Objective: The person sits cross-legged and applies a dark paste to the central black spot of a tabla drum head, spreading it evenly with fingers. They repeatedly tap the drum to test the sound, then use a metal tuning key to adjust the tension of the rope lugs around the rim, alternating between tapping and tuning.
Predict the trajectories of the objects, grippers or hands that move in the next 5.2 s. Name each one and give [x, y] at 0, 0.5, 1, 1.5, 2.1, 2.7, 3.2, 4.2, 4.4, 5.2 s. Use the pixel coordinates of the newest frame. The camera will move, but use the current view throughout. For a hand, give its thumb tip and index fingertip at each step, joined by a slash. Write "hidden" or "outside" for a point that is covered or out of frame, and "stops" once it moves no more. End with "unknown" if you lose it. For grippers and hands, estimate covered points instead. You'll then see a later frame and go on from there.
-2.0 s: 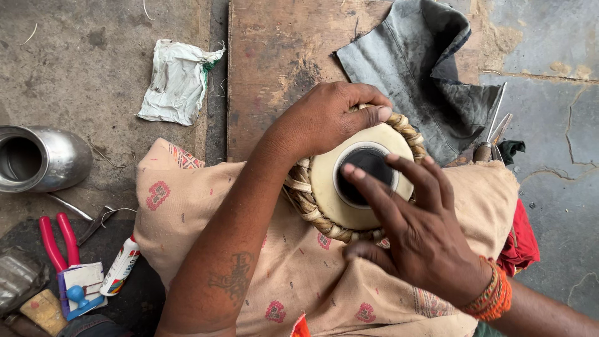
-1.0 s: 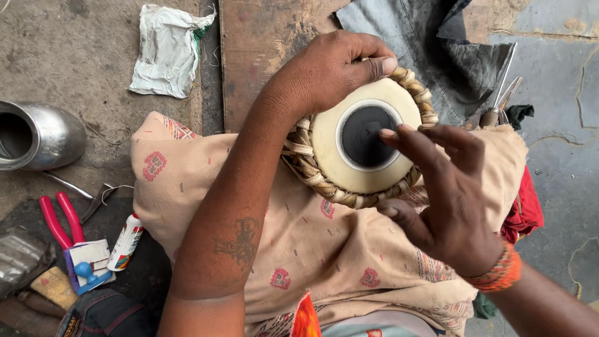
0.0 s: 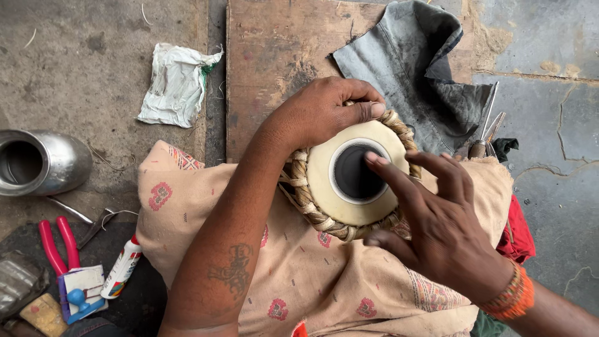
small tabla drum with braided rim: [356, 173] [357, 174] [358, 165] [354, 174] [356, 172] [357, 171] [361, 168] [367, 160] [362, 165] [364, 173]
left hand: [384, 111]/[378, 104] [386, 112]/[379, 105] [354, 95]/[329, 89] [373, 114]/[373, 102] [377, 110]/[371, 102] [375, 112]/[368, 105] [379, 102]/[373, 69] [362, 92]/[351, 90] [378, 98]/[361, 71] [374, 109]/[378, 97]
right hand: [359, 240]/[374, 154] [340, 257]/[347, 169] [381, 229]/[404, 159] [359, 245]/[368, 165] [373, 280]/[374, 188] [345, 238]/[367, 148] [375, 251]/[395, 172] [383, 227]/[411, 153] [381, 239]/[403, 162] [350, 242]/[368, 153]

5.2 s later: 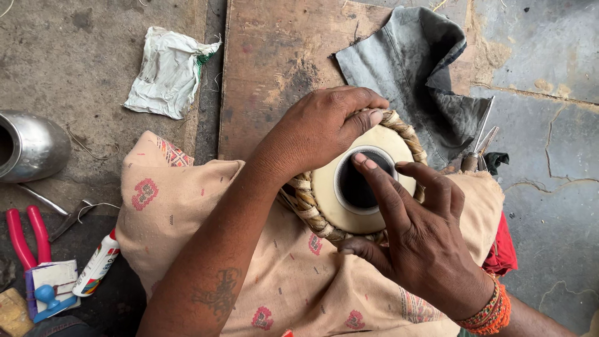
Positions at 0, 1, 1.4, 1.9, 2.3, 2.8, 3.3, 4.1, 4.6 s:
small tabla drum with braided rim: [361, 180] [363, 181] [363, 180] [363, 181] [342, 171] [296, 180] [304, 165] [321, 154] [321, 154]
stained grey cloth: [416, 77] [416, 77] [416, 77] [416, 77] [416, 77] [421, 83] [537, 112] stops
plain knife with wooden handle: hidden hidden hidden hidden hidden [480, 187] [480, 177] [539, 69] [517, 66]
left hand: [377, 115]/[381, 103] [383, 122]/[383, 107] [383, 122]/[379, 110] [383, 121]/[378, 109] [349, 107]/[321, 106] [308, 115]/[276, 119] [317, 105]/[284, 102] [468, 82]/[474, 61] [463, 76]/[466, 56]
right hand: [343, 250]/[368, 161] [359, 267]/[377, 183] [356, 297]/[365, 197] [342, 257]/[369, 164] [450, 164]/[485, 126] [444, 101]/[450, 91] [468, 184]/[476, 184] [503, 73]/[505, 66] [501, 103]/[509, 92]

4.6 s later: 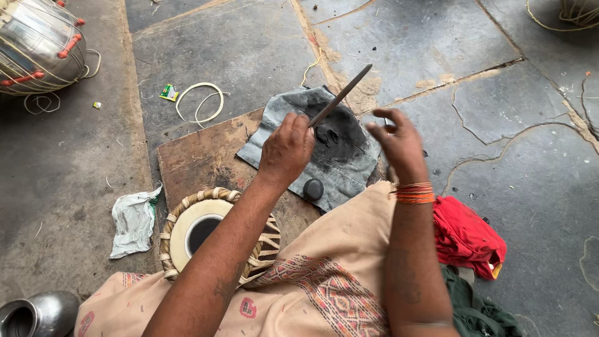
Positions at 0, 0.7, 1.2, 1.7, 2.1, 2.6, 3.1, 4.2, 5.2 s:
plain knife with wooden handle: [326, 110] [384, 162] [390, 166] [397, 171] [404, 176] stops
long metal blade with orange stripe: [388, 159] [388, 159] [468, 186] [365, 87] [330, 103] [330, 109] [329, 111] [330, 113] [301, 89]
left hand: [312, 129]/[305, 118] [375, 176]/[369, 167] [420, 173]/[413, 169] [353, 109]/[347, 94] [316, 110]/[319, 106] [322, 117]/[324, 111] [320, 116]/[324, 109] [329, 124]/[330, 110] [307, 97]/[298, 112]
right hand: [370, 126]/[375, 114] [398, 180]/[412, 154] [476, 209]/[500, 178] [394, 122]/[395, 93] [342, 103]/[341, 94] [354, 108]/[346, 96] [352, 107]/[358, 91] [357, 108]/[361, 95] [328, 124]/[331, 117]

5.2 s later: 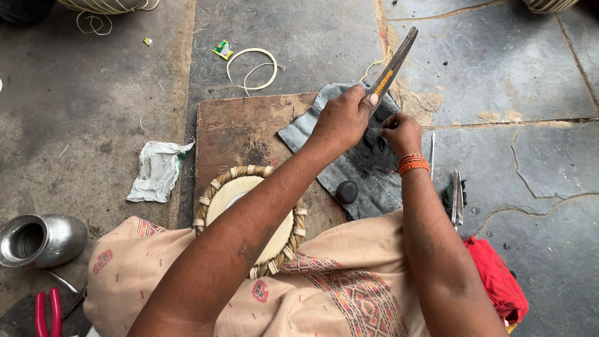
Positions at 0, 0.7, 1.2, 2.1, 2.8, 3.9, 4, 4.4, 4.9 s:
small tabla drum with braided rim: [251, 221] [251, 221] [251, 221] [286, 215] [270, 216] [254, 223] stops
stained grey cloth: [356, 154] [354, 150] [303, 141] [303, 141] [303, 141] [358, 142] [350, 139] stops
long metal blade with orange stripe: [380, 87] [335, 81] [325, 170] [289, 230] [288, 213] [348, 195] [350, 192] [356, 189] [359, 191]
left hand: [376, 96]/[359, 108] [335, 96]/[320, 107] [327, 174]/[351, 177] [272, 167]/[282, 159] [251, 155]/[247, 137] [357, 224]/[361, 220] [359, 224]/[363, 220] [362, 227]/[358, 219] [361, 227]/[355, 216]
right hand: [379, 128]/[384, 121] [368, 140]/[372, 136] [362, 147]/[344, 121] [345, 227]/[300, 210] [356, 216]/[340, 197] [424, 137]/[441, 126] [409, 144]/[417, 136] [370, 163]/[372, 165] [387, 143]/[384, 154]

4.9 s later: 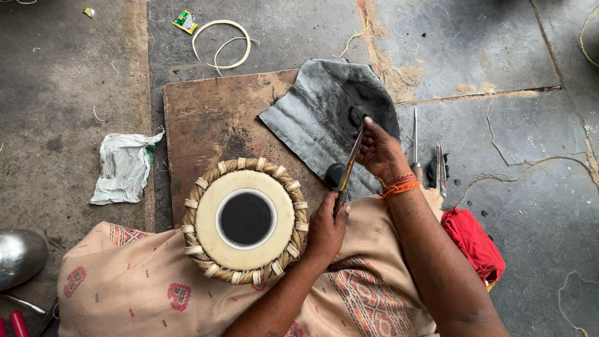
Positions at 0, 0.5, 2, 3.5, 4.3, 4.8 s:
small tabla drum with braided rim: [245, 220] [245, 220] [245, 220] [281, 187] [288, 198] [284, 194]
stained grey cloth: [331, 118] [331, 118] [324, 118] [318, 121] stops
long metal blade with orange stripe: [347, 172] [331, 170] [295, 129] stops
left hand: [348, 207]/[341, 197] [335, 203]/[322, 182] [382, 194]/[374, 161] [243, 141]/[241, 139] [273, 149]/[282, 139] [246, 158]/[246, 144]
right hand: [368, 120]/[366, 132] [364, 114]/[365, 114] [359, 113]/[351, 112] [266, 263]/[270, 186] [263, 302]/[265, 211] [283, 250]/[285, 187]

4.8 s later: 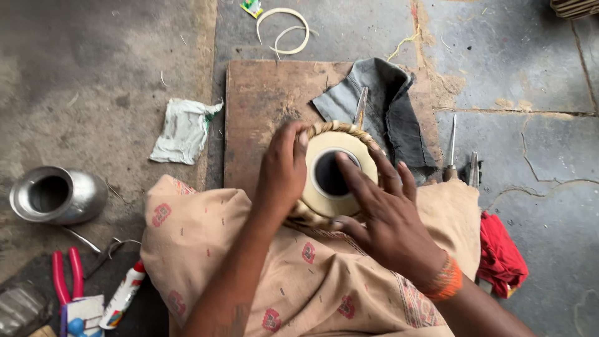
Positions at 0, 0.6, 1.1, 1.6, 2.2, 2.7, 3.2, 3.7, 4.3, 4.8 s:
small tabla drum with braided rim: [334, 174] [333, 176] [334, 178] [339, 186] [337, 185] [336, 186] [335, 184] [333, 183] [333, 181] [339, 181]
left hand: [308, 135]/[307, 123] [330, 251]/[307, 184] [365, 130]/[360, 99] [349, 134]/[350, 128] [334, 128]/[326, 127] [346, 136]/[350, 127] [336, 129]/[338, 128] [345, 133]/[346, 126] [334, 132]/[326, 129] [342, 133]/[340, 125]
right hand: [338, 220]/[348, 163] [442, 187]/[424, 181] [320, 234]/[326, 154] [334, 260]/[349, 177] [315, 237]/[329, 163] [331, 262]/[325, 192] [313, 248]/[317, 171] [320, 231]/[331, 161] [314, 259]/[330, 190] [337, 254]/[346, 187]

